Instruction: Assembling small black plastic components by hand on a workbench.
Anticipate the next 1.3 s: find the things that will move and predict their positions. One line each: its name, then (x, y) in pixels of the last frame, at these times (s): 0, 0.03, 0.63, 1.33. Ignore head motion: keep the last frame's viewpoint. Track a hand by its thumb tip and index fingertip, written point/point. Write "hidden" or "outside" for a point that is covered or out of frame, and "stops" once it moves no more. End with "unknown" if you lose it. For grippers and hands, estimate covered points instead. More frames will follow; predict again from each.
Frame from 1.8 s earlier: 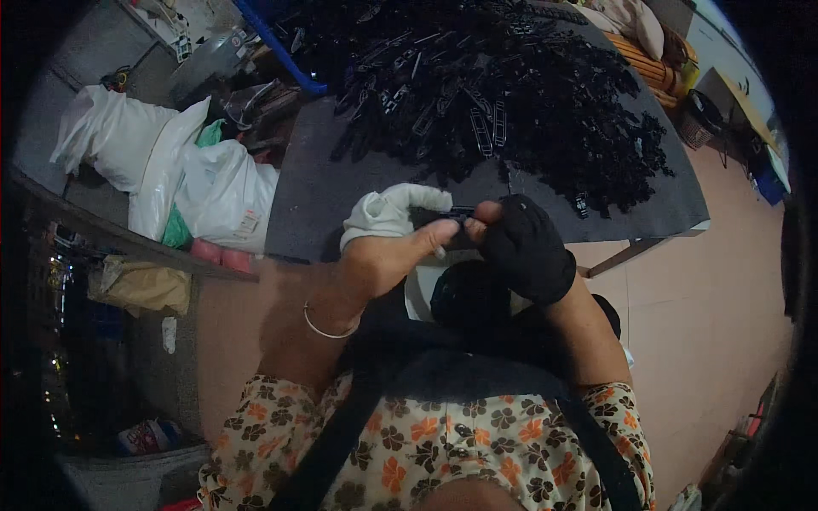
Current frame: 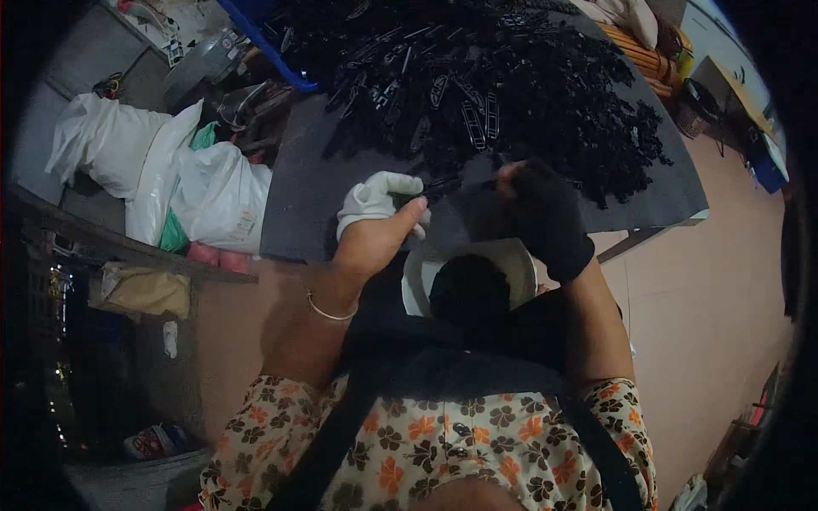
long black plastic component: (438, 187) (438, 187) (451, 206) (445, 220)
left hand: (420, 200)/(416, 183) (421, 201)/(417, 186) (425, 203)/(441, 192) (441, 231)/(445, 210)
right hand: (505, 190)/(503, 180) (500, 194)/(498, 184) (472, 236)/(466, 221) (473, 250)/(465, 234)

